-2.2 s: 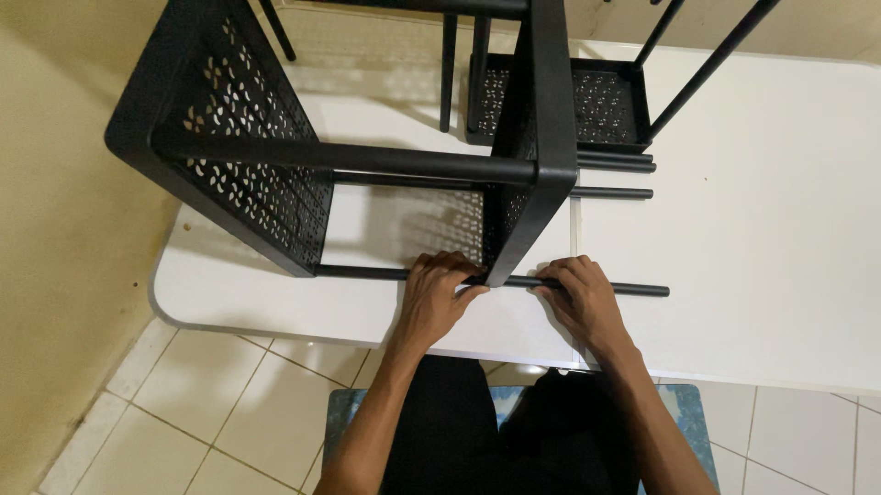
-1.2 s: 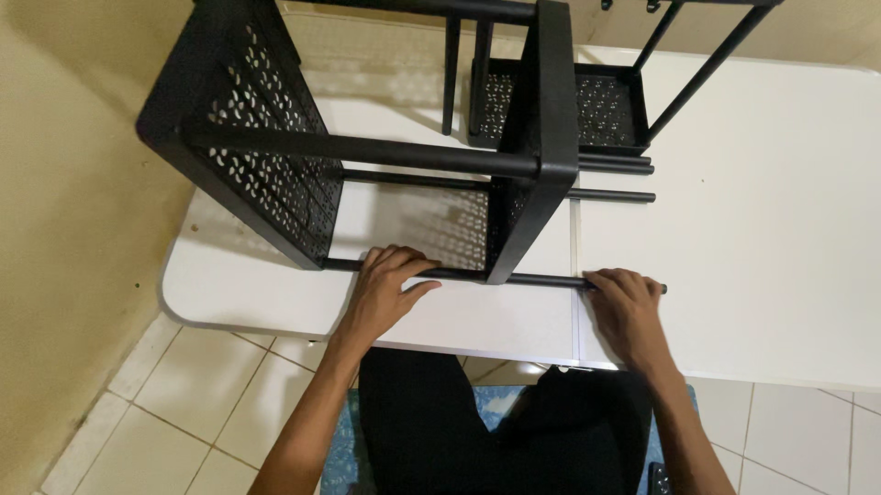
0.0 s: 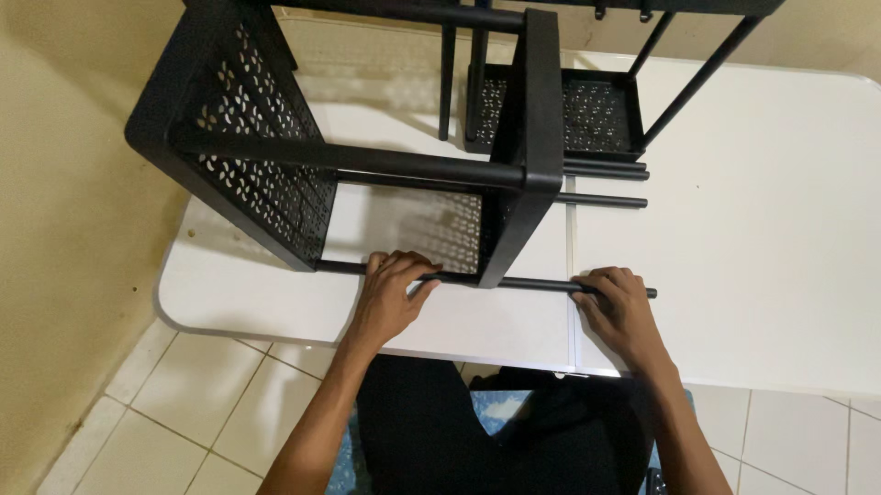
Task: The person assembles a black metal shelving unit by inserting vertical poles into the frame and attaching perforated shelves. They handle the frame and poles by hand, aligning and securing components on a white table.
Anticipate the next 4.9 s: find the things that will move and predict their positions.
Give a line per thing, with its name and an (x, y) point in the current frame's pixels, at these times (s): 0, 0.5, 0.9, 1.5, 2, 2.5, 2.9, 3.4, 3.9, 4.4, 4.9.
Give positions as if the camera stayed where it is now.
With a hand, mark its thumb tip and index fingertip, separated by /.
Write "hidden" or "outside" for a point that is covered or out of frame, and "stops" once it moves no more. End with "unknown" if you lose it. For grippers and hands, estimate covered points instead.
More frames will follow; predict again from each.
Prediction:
black shelf frame with two perforated trays: (383, 168) (390, 167) (386, 172) (394, 169) (379, 155) (383, 161) (383, 167) (388, 163) (381, 145) (375, 149) (383, 161)
black pole: (595, 172) (595, 172) (600, 178) (626, 186) (669, 253) (634, 200) (629, 199) (628, 220) (677, 195) (738, 183) (733, 210)
black pole: (593, 164) (593, 164) (597, 169) (605, 173) (640, 232) (617, 184) (608, 173) (607, 155) stops
left hand: (438, 285)/(435, 272) (449, 292)/(438, 263) (447, 291)/(436, 266) (449, 289)/(439, 266) (449, 287)/(439, 264) (449, 284)/(441, 265) (452, 283)/(443, 264) (448, 279)/(442, 263) (492, 183)/(489, 128) (494, 190)/(497, 162) (508, 212)/(506, 184)
right hand: (574, 298)/(575, 284) (564, 197)/(566, 171) (575, 171)/(571, 154) (590, 184)/(579, 163) (639, 247)/(622, 218) (606, 200)/(594, 171) (607, 206)/(590, 173) (602, 221)/(619, 206) (622, 210)/(613, 159) (646, 201)/(624, 165) (626, 224)/(602, 180)

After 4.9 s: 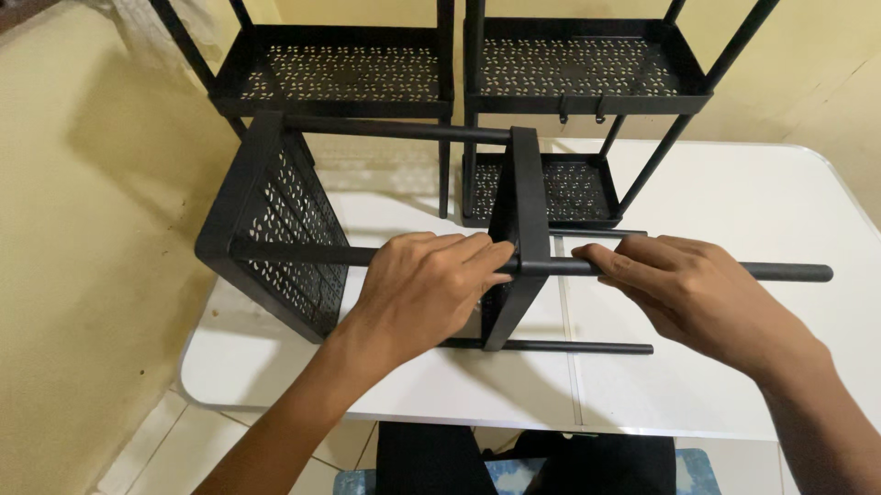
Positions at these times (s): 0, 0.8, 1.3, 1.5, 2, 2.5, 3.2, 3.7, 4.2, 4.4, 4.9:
black shelf frame with two perforated trays: (395, 241) (379, 316) (383, 324) (384, 317) (380, 320) (380, 312) (380, 299) (380, 295) (390, 300) (398, 298) (387, 300)
black pole: (577, 346) (566, 286) (546, 243) (549, 241) (551, 240) (549, 235) (552, 239) (545, 241) (553, 247) stops
black pole: (688, 269) (650, 422) (595, 400) (594, 401) (593, 404) (593, 400) (586, 403) (578, 397) stops
black pole: (584, 232) (584, 232) (584, 232) (584, 232) (584, 232) (585, 218) (653, 260) (639, 285) (618, 351) (602, 391) (605, 416)
left hand: (503, 279)/(499, 255) (484, 450)/(478, 428) (484, 437)/(482, 414) (483, 432)/(479, 412) (504, 436)/(482, 391) (493, 410)/(481, 376) (487, 424)/(466, 405) (497, 426)/(473, 386) (457, 401)/(454, 374) (452, 379)/(455, 351) (420, 357)/(454, 377)
right hand: (606, 284)/(581, 248) (552, 452)/(547, 430) (529, 427)/(518, 413) (530, 424)/(520, 408) (626, 261)/(620, 249) (641, 251)/(636, 228) (704, 297)/(709, 288) (667, 318)/(672, 306) (653, 390)/(650, 372) (636, 408)/(622, 385) (638, 425)/(625, 402)

